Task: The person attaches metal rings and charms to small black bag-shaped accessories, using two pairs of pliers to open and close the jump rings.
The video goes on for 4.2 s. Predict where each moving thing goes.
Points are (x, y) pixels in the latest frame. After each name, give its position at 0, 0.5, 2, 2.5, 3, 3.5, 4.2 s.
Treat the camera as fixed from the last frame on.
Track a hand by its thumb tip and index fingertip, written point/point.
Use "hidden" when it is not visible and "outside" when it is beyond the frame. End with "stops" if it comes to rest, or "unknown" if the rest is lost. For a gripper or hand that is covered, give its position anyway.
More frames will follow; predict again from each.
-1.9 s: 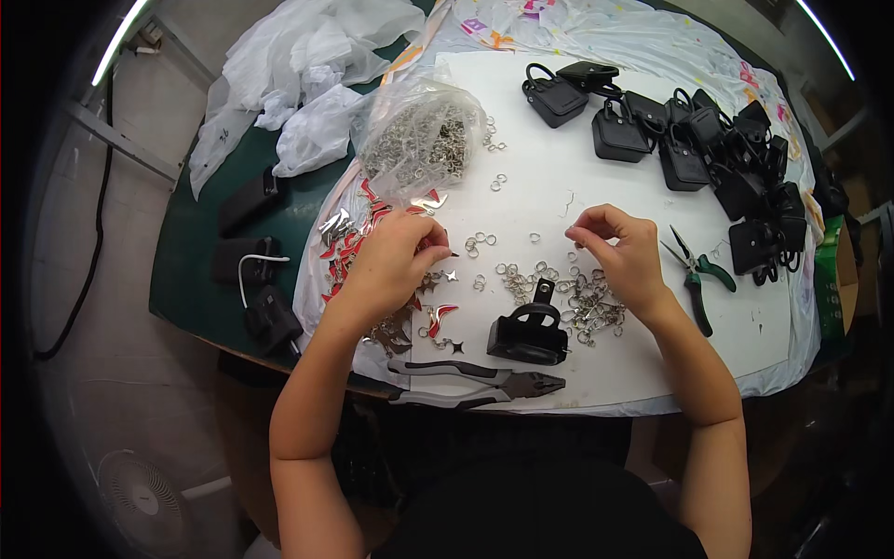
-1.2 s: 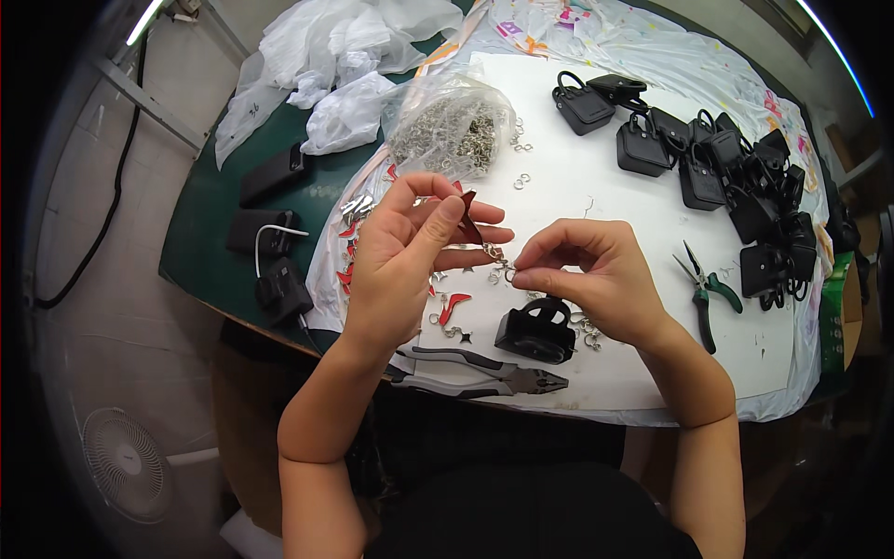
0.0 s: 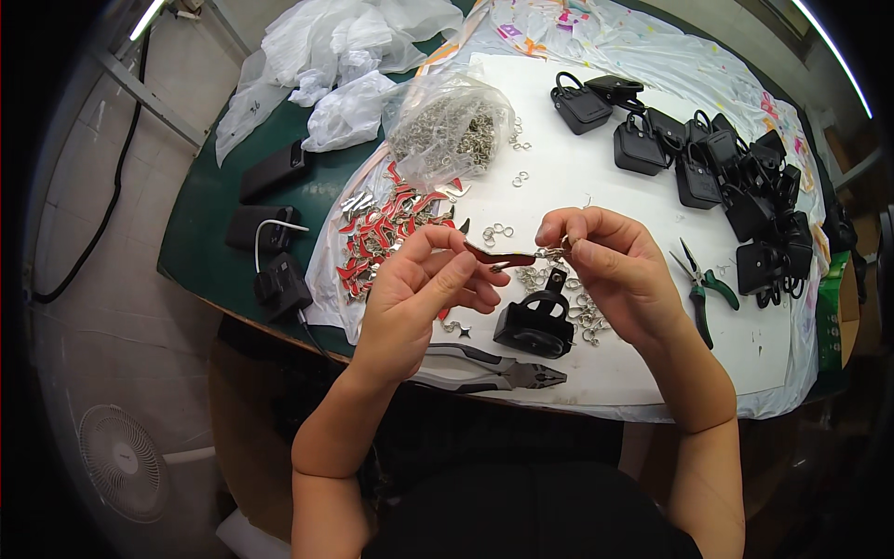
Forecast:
small black handbag: (534, 327) (545, 324) (539, 363) (541, 365) (527, 325) (522, 330) (572, 334)
grey-handled pliers: (490, 372) (490, 372) hidden hidden hidden hidden (458, 381)
silver jump ring: (567, 243) hidden (545, 321) (553, 334) (551, 333) hidden hidden
left hand: (467, 255)/(469, 242) (556, 358)/(542, 324) (537, 338)/(537, 305) (547, 352)/(544, 321) (523, 339)/(541, 317) (527, 370)/(520, 339) (443, 404)/(411, 380)
right hand: (574, 250)/(568, 242) (559, 312)/(553, 301) (548, 338)/(549, 314) (555, 344)/(556, 323) (556, 341)/(566, 330) (558, 347)/(560, 338) (604, 365)/(609, 353)

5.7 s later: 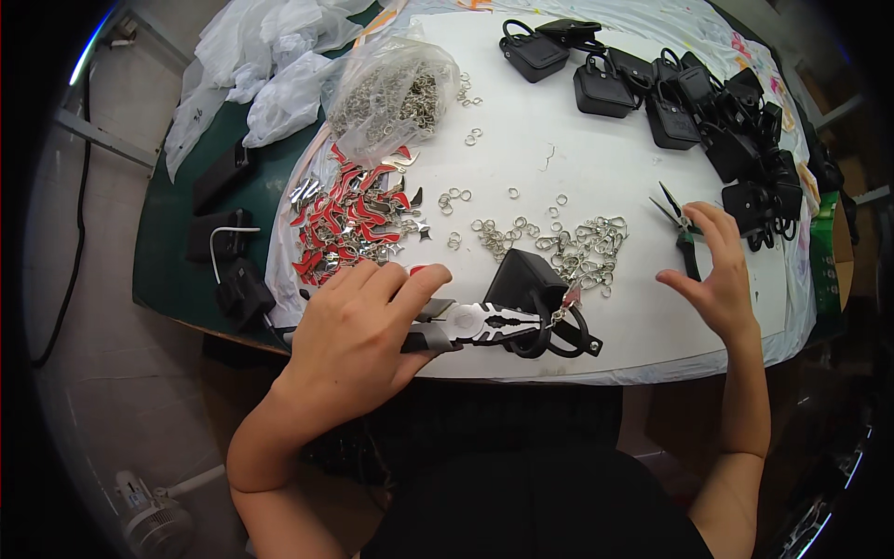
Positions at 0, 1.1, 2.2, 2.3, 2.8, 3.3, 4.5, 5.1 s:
small black handbag: (532, 296) (508, 315) (509, 323) (534, 308) (532, 295) (506, 328) hidden hidden
grey-handled pliers: (444, 326) (418, 350) (427, 346) (418, 334) (459, 344) stops
green needle-nose pliers: (687, 231) (625, 356) (625, 343) (651, 322) (642, 330) (686, 249) stops
red high-heel charm: (570, 299) (560, 328) (556, 325) (583, 302) (576, 300) (547, 340) hidden hidden
silver jump ring: (550, 321) (530, 363) (532, 349) (561, 320) (546, 326) (525, 309) hidden hidden
left hand: (431, 343)/(420, 301) (439, 376)/(388, 316) (430, 376)/(383, 317) (437, 365)/(393, 316) (538, 376)/(515, 335) (505, 318)/(502, 295) (265, 409)/(254, 375) (537, 258)/(544, 238)
right hand: (664, 274)/(691, 210) (633, 395)/(648, 315) (639, 383)/(648, 301) (656, 370)/(668, 288) (642, 373)/(660, 295) (659, 275)/(676, 226) (578, 192)/(576, 194) (603, 207)/(598, 203)

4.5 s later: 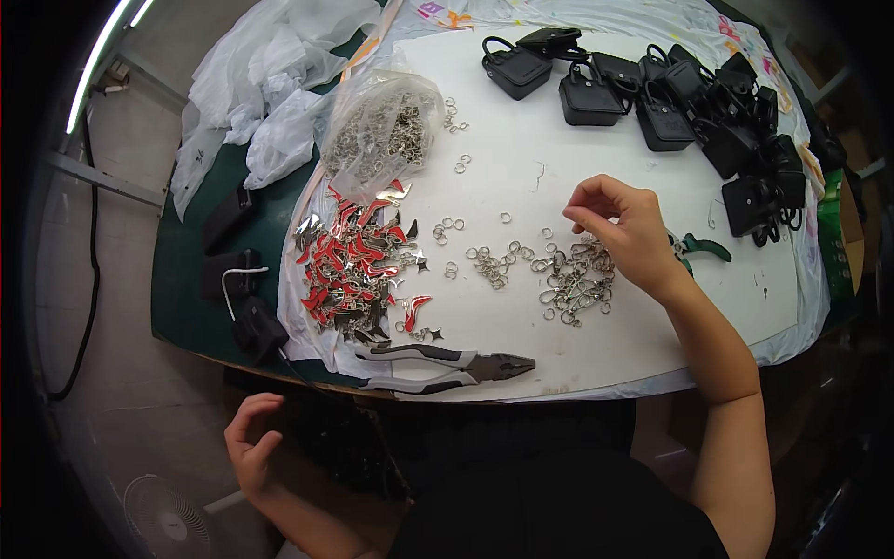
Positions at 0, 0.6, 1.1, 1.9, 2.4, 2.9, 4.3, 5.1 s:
small black handbag: (590, 99) (590, 99) (590, 99) (590, 99) (590, 99) (590, 99) (544, 272) (529, 278)
silver swivel clasp: hidden (545, 265) (537, 260) (545, 260) (551, 251) (606, 221) hidden hidden
silver jump ring: hidden (592, 219) (576, 240) (562, 264) (562, 267) (604, 217) (586, 274) (570, 262)
left hand: (284, 436)/(273, 404) (536, 278)/(542, 258) (530, 267)/(507, 259) (541, 271)/(518, 265) (546, 261)/(527, 255) (552, 197)/(539, 182) (551, 323)/(560, 234) (559, 324)/(532, 248)
right hand: (572, 209)/(570, 211) (597, 223)/(592, 218) (583, 240)/(573, 230) (574, 267)/(566, 257) (569, 277)/(568, 268) (610, 224)/(615, 218) (589, 284)/(593, 272) (578, 262)/(588, 254)

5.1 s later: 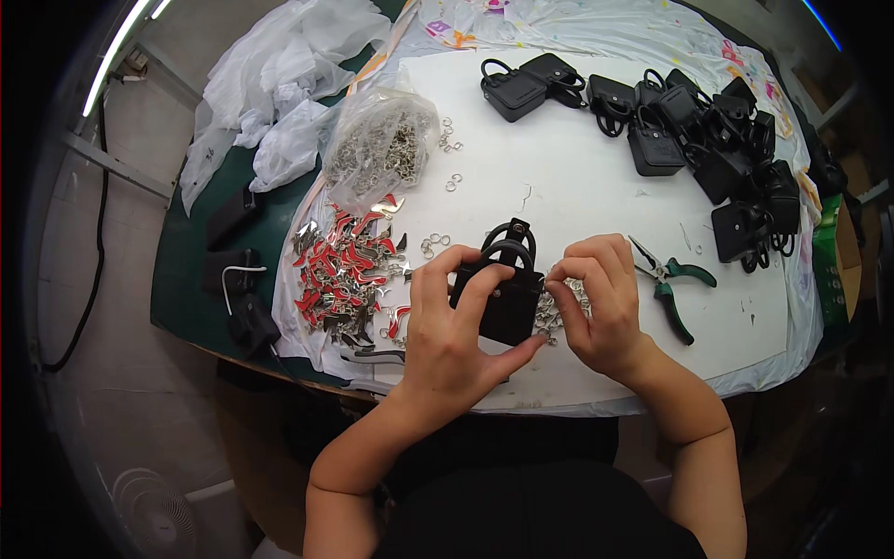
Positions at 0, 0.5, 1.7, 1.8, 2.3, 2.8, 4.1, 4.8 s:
small black handbag: (500, 296) (514, 327) (518, 365) (509, 365) (489, 366) (469, 378) (551, 384) (475, 355)
grey-handled pliers: (419, 369) (438, 376) (428, 361) (418, 360) (402, 355) (397, 364) (435, 399) (453, 387)
green needle-nose pliers: (664, 277) (664, 277) (664, 277) (664, 277) (661, 289) (583, 373) (642, 376) (683, 252)
silver swivel clasp: hidden hidden (534, 356) (524, 356) (506, 357) (502, 361) hidden hidden
silver jump ring: (542, 282) (546, 314) (522, 361) (512, 360) (494, 362) (487, 372) hidden hidden
left hand: (531, 341)/(503, 268) (426, 398)/(403, 380) (384, 381)/(371, 350) (376, 380)/(368, 339) (371, 372)/(364, 332) (364, 382)/(353, 342) (447, 412)/(418, 380) (463, 368)/(468, 323)
right hand: (551, 282)/(559, 275) (544, 313)/(556, 307) (593, 334)/(623, 285) (649, 318)/(674, 259) (663, 323)/(669, 281) (612, 389)/(613, 336) (664, 394)/(664, 346) (677, 280)/(694, 243)

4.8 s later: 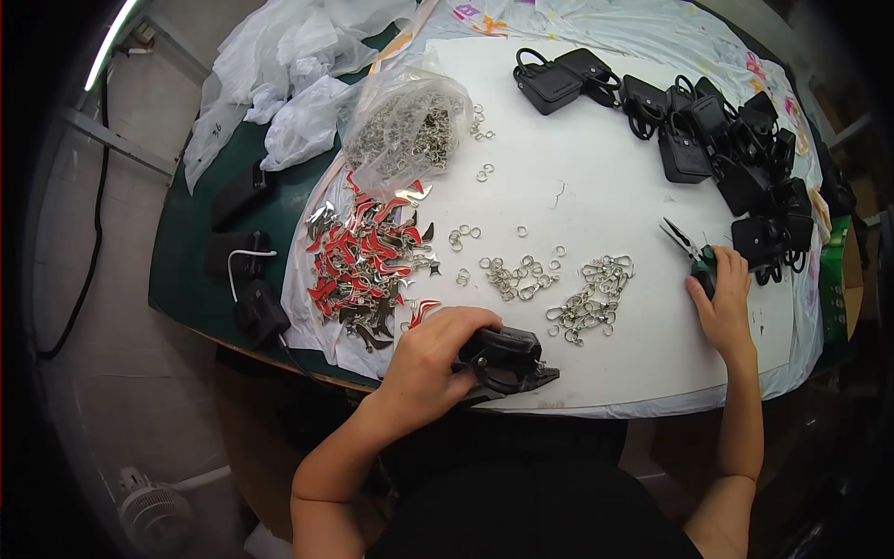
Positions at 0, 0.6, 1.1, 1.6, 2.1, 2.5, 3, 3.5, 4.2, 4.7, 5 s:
small black handbag: (500, 355) (500, 337) (500, 337) (500, 337) (500, 337) (504, 338) (510, 337) (511, 380) (506, 383) (494, 360) (481, 341)
red high-heel charm: hidden (402, 235) (414, 228) (425, 239) (430, 246) (535, 285) (550, 313) (564, 341) hidden hidden hidden
silver jump ring: hidden hidden (549, 245) (486, 284) (467, 281) (532, 277) (539, 358) (514, 358) (510, 348) (516, 360) (522, 361)
left hand: (483, 366)/(491, 321) (395, 244)/(398, 219) (408, 240)/(392, 229) (420, 228)/(414, 229) (418, 242)/(417, 236) (486, 372)/(467, 348) (461, 329)/(451, 310) (500, 361)/(495, 335) (500, 375)/(492, 349) (508, 380)/(500, 354) (501, 368)/(501, 366)
right hand: (690, 284)/(709, 249) (549, 255)/(553, 245) (547, 251)/(547, 250) (495, 290)/(488, 278) (477, 287)/(472, 273) (535, 279)/(534, 272) (542, 362)/(545, 349) (519, 372)/(521, 359) (517, 365)/(510, 345) (524, 370)/(518, 353) (525, 370)/(528, 355)

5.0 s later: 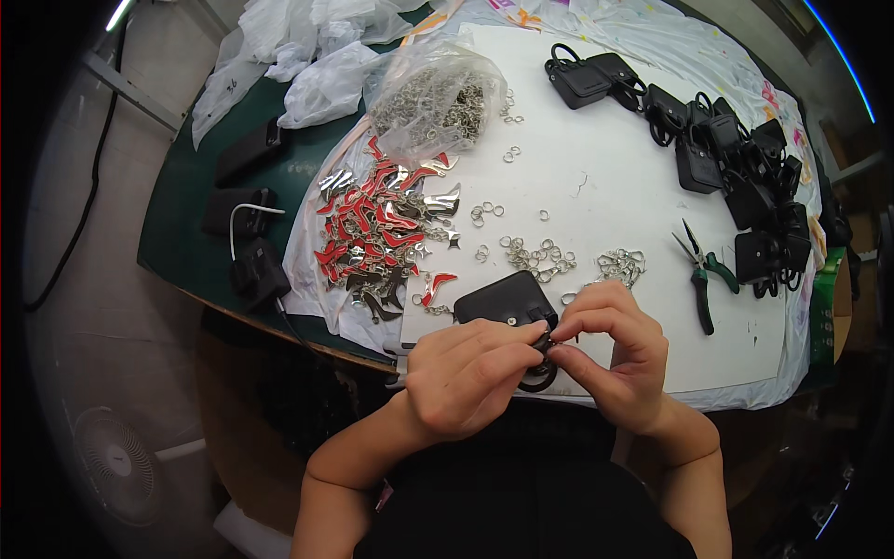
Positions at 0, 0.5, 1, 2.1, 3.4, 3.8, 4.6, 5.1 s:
small black handbag: (508, 316) (524, 322) (527, 319) (564, 329) (554, 340) (548, 346) (527, 341) (524, 328)
grey-handled pliers: hidden hidden hidden (467, 377) (472, 370) (453, 358) (434, 362) (434, 360)
green needle-nose pliers: (703, 267) (703, 267) (703, 267) (703, 267) (703, 267) (703, 267) (624, 378) (624, 379)
silver jump ring: (549, 340) (545, 320) (550, 318) (601, 346) (572, 380) (551, 372) (536, 381) (540, 365)
left hand: (527, 345)/(534, 340) (533, 329)/(535, 322) (530, 330)/(536, 327) (429, 411)/(437, 381) (439, 393)/(430, 367) (448, 381)/(422, 336) (437, 379)/(407, 332) (448, 372)/(412, 328)
right hand: (550, 349)/(557, 333) (543, 332)/(556, 317) (553, 323)/(563, 320) (601, 348)/(613, 339) (573, 385)/(583, 370) (698, 297)/(726, 253) (635, 414)/(655, 332) (615, 416)/(644, 349)

